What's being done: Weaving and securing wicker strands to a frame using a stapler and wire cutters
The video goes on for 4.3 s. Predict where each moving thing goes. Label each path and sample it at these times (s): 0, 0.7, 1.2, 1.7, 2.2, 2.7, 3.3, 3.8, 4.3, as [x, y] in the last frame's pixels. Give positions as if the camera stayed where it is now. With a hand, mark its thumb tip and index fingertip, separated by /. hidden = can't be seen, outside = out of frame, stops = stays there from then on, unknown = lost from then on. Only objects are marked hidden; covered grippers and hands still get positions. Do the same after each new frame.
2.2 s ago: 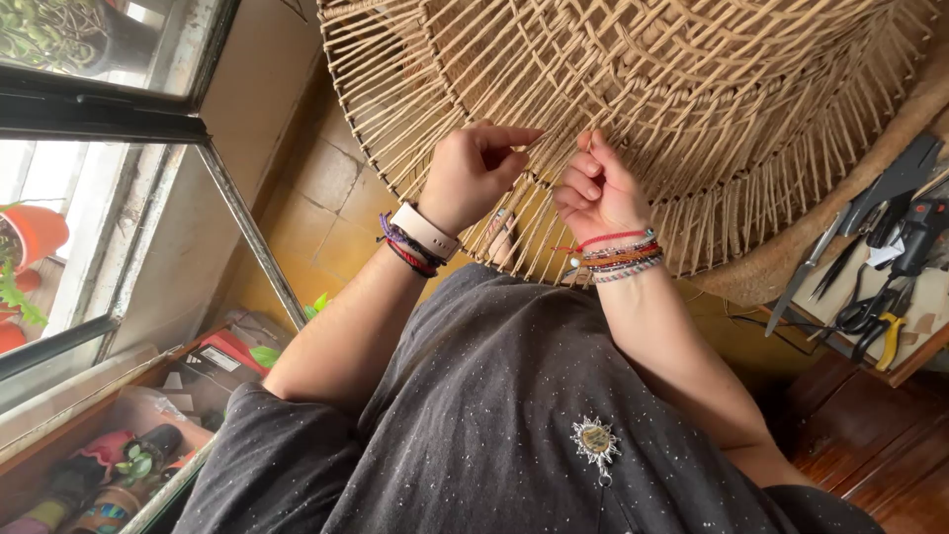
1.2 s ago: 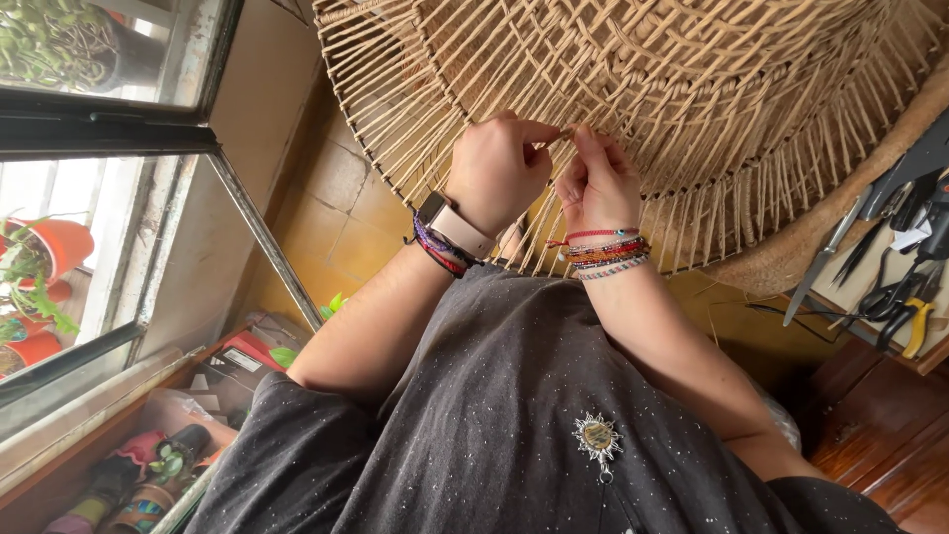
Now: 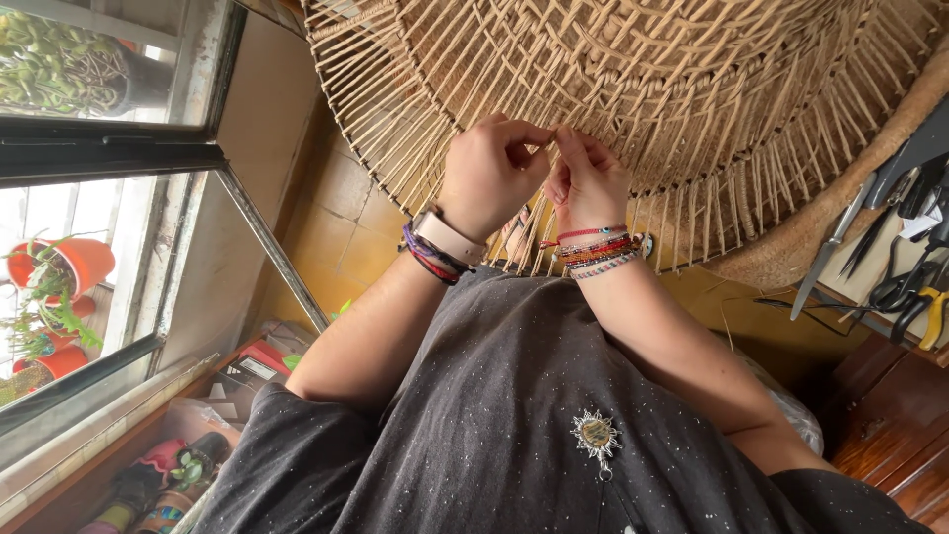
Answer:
left hand: [544, 157]/[549, 139] [550, 146]/[550, 139] [555, 150]/[555, 142] [559, 163]/[555, 139] [561, 146]/[556, 142] [559, 145]/[556, 138] [638, 186]/[646, 192] [922, 320]/outside outside
right hand: [564, 126]/[555, 136] [572, 136]/[562, 143] [569, 135]/[565, 142] [569, 132]/[567, 163] [571, 137]/[563, 155] [570, 137]/[561, 153] [651, 208]/[642, 210] [929, 313]/[946, 301] [890, 322]/outside

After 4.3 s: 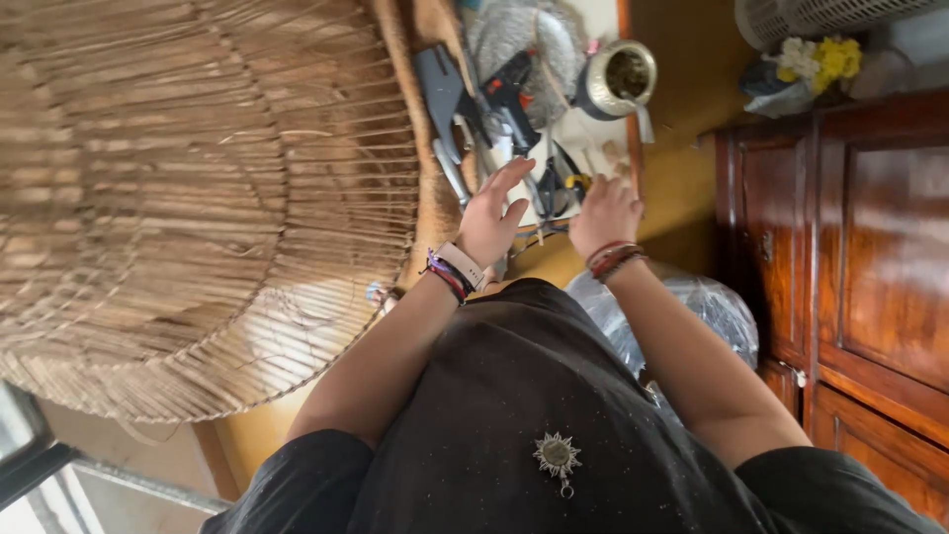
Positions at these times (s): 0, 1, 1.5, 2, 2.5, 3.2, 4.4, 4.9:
yellow and black needle-nose pliers: [577, 179] [233, 346] [208, 341] [199, 346] [201, 345] [187, 347] [175, 357] [192, 360]
left hand: [519, 201]/[532, 161] [101, 362]/[97, 356] [69, 368]/[66, 367] [27, 388]/[60, 381] [61, 369]/[65, 371] [83, 373]/[101, 372] [83, 378]/[104, 379] [90, 363]/[122, 349]
right hand: [581, 220]/[601, 175] [259, 375]/[231, 374] [230, 367]/[189, 364] [210, 369]/[195, 384] [212, 369]/[189, 381] [197, 372]/[177, 390] [170, 389]/[160, 404] [192, 405]/[167, 407]

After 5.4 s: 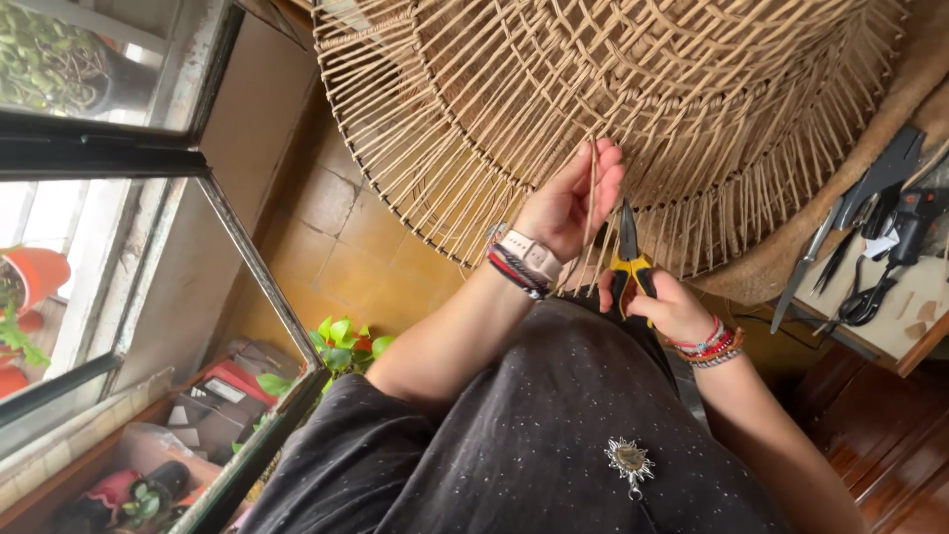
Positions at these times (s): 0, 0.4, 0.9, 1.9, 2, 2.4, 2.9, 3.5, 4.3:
yellow and black needle-nose pliers: [630, 261] [660, 279] [772, 316] [874, 294] [893, 294] [887, 305] stops
gray metal plier stapler: [887, 171] [887, 171] [887, 171] [932, 155] [942, 179] [939, 258] [682, 272] [596, 220] [592, 199]
wicker strand offcut: [590, 208] hidden hidden [902, 199] stops
left hand: [591, 147]/[611, 142] [583, 156]/[589, 164] [845, 298]/[814, 297] [942, 192]/[907, 127] outside/[930, 140] [943, 269]/[943, 220] [685, 309]/[661, 272] [555, 167]/[559, 180] [548, 161]/[552, 167]
right hand: [626, 313]/[603, 304] [652, 328]/[631, 322] [765, 350]/[758, 352] [887, 322]/[931, 303] [919, 325]/[941, 304] [872, 350]/[832, 314] [669, 323]/[650, 294] [571, 249]/[587, 248] [560, 219]/[577, 212]

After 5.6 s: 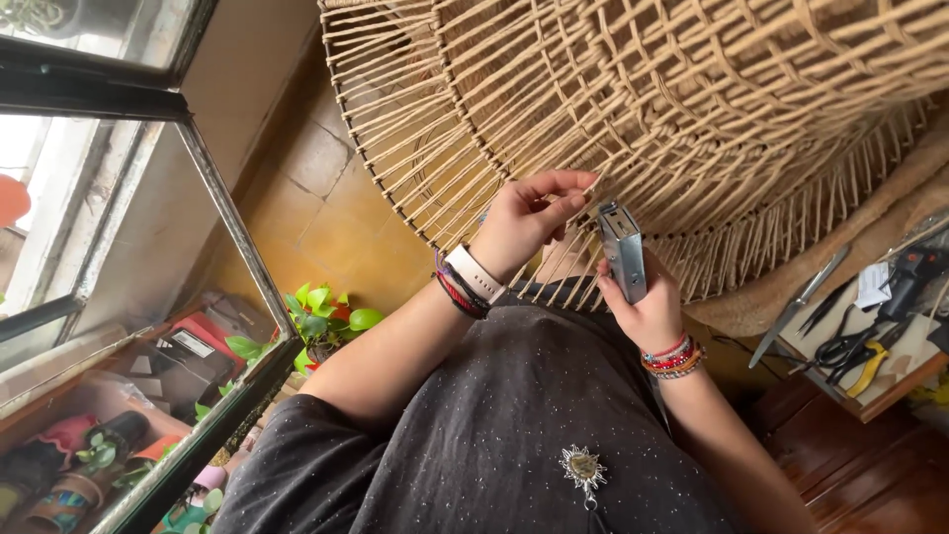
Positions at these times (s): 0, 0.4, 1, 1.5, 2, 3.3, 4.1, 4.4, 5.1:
gray metal plier stapler: [624, 249] [635, 250] [631, 251] [636, 255] [608, 235] [617, 232] [629, 244] [626, 249] [641, 255]
left hand: [582, 203]/[591, 182] [589, 195]/[588, 185] [598, 192]/[594, 186] [565, 165]/[570, 170] [572, 186]/[571, 197] [567, 189]/[567, 198] [585, 198]/[586, 178] [586, 193]/[581, 186] [638, 234]/[644, 206]
right hand: [603, 272]/[610, 257] [607, 278]/[609, 270] [610, 279]/[616, 269] [616, 285]/[623, 276] [602, 263]/[613, 251] [599, 258]/[635, 255] [601, 271]/[605, 260] [602, 276]/[609, 265] [619, 278]/[635, 271]

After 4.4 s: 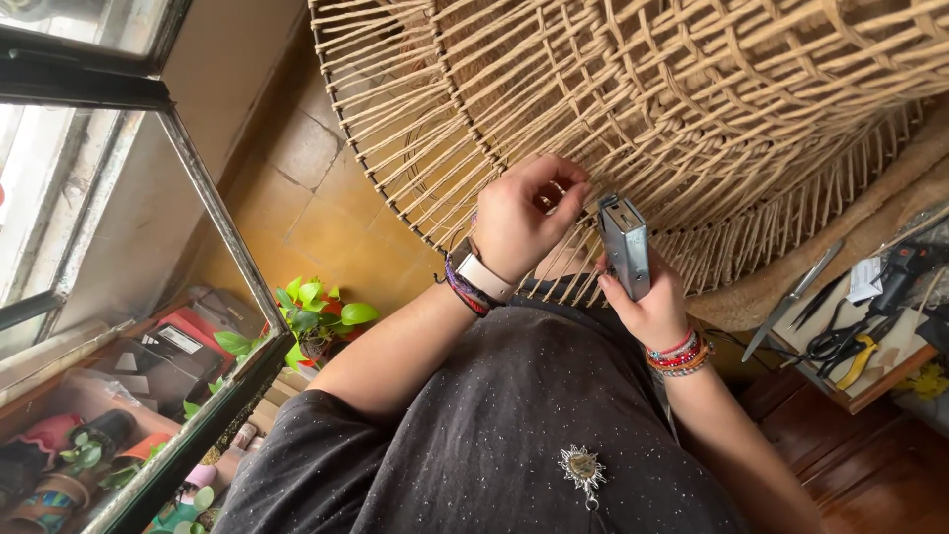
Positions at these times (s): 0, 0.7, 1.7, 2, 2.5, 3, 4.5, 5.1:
yellow and black needle-nose pliers: [863, 347] [863, 347] [858, 331] [852, 328] [781, 289] [630, 247] [611, 249] [606, 251]
gray metal plier stapler: [626, 245] [639, 251] [856, 221] [880, 236] [866, 247] stops
left hand: [590, 189]/[585, 182] [644, 232]/[651, 203] [889, 259]/[889, 202] [892, 272]/[933, 226] [715, 268]/[732, 243] [596, 181]/[584, 172] [588, 186]/[580, 185] [587, 187]/[578, 188]
right hand: [603, 273]/[609, 262] [621, 275]/[636, 268] [831, 355]/[878, 347] [827, 335]/[847, 345] [761, 326]/[773, 306] [644, 290]/[636, 249] [622, 303]/[587, 282] [611, 311]/[584, 289]

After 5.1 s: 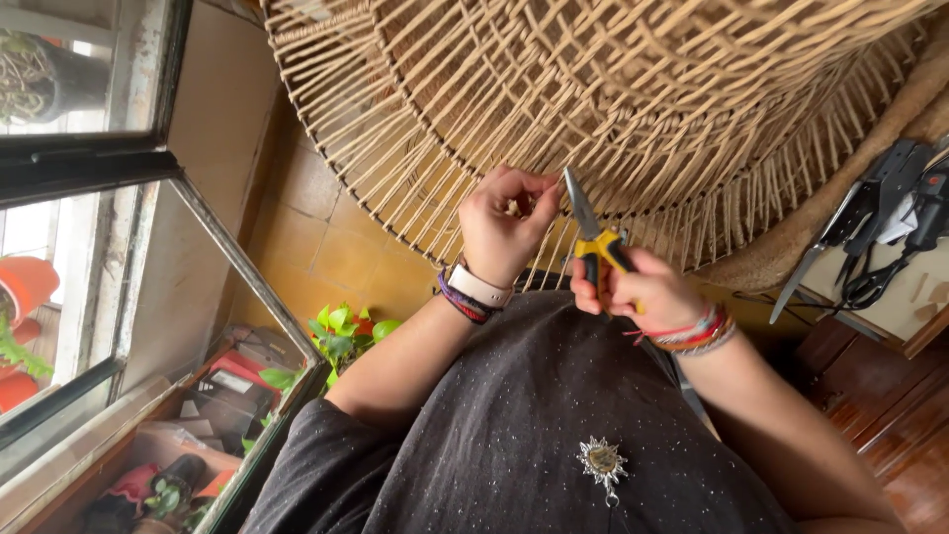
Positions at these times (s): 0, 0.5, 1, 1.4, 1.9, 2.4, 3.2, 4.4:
yellow and black needle-nose pliers: [596, 242] [643, 230] [686, 290] [865, 321] [891, 276] [869, 219] stops
gray metal plier stapler: [887, 181] [887, 181] [887, 181] [887, 181] [923, 158] [879, 241] [612, 228] [600, 214]
left hand: [560, 185]/[551, 187] [568, 189]/[561, 182] [719, 297]/[714, 249] [850, 238]/[848, 230] [922, 206]/[929, 112] [901, 293]/[895, 170] [552, 197]/[559, 209] [541, 188]/[550, 188]
right hand: [611, 300]/[580, 283] [663, 260]/[663, 221] [703, 311]/[707, 267] [857, 352]/[874, 330] [864, 303]/[870, 285] [876, 277]/[902, 240] [597, 261]/[608, 245] [571, 235]/[604, 219]

